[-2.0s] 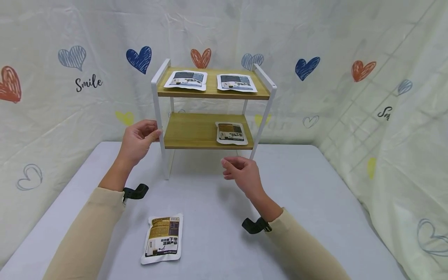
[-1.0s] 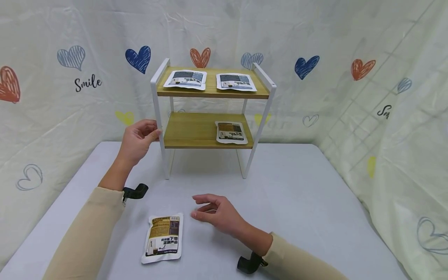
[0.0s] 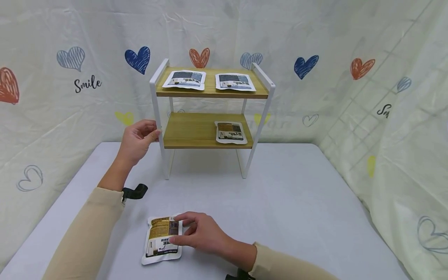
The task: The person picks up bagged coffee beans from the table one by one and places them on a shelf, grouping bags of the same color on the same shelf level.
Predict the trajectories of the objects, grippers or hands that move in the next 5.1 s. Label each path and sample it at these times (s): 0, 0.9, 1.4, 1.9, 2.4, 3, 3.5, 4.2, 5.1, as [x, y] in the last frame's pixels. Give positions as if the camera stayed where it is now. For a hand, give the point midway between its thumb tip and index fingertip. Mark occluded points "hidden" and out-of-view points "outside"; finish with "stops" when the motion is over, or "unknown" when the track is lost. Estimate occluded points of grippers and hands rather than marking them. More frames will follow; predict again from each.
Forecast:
white and brown coffee bag: [163, 238] [163, 239] [163, 240] [163, 239] [164, 239] [165, 238] [165, 238] [167, 233] [166, 229]
right hand: [176, 231] [170, 231] [169, 232] [168, 233] [168, 234] [169, 232] [169, 231] [171, 227] [172, 221]

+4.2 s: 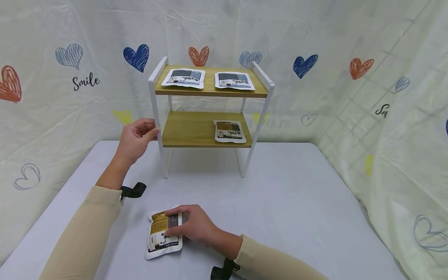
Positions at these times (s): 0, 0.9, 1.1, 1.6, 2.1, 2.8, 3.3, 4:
white and brown coffee bag: [165, 232] [165, 227] [166, 227] [166, 219] [168, 211] [170, 201] [170, 194] [175, 180]
right hand: [169, 226] [170, 220] [171, 218] [173, 212] [176, 205] [178, 194] [178, 189] [184, 173]

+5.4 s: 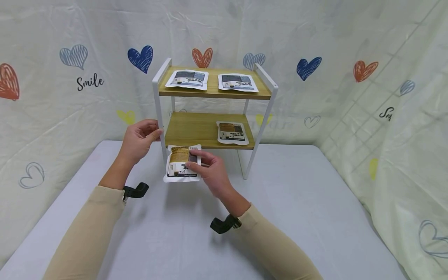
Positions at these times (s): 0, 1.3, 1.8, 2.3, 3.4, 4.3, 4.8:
white and brown coffee bag: [183, 163] [184, 151] [186, 149] [186, 148] [188, 143] [188, 138] [189, 136]
right hand: [193, 158] [195, 146] [194, 147] [193, 151] [193, 149] [192, 147] [193, 145]

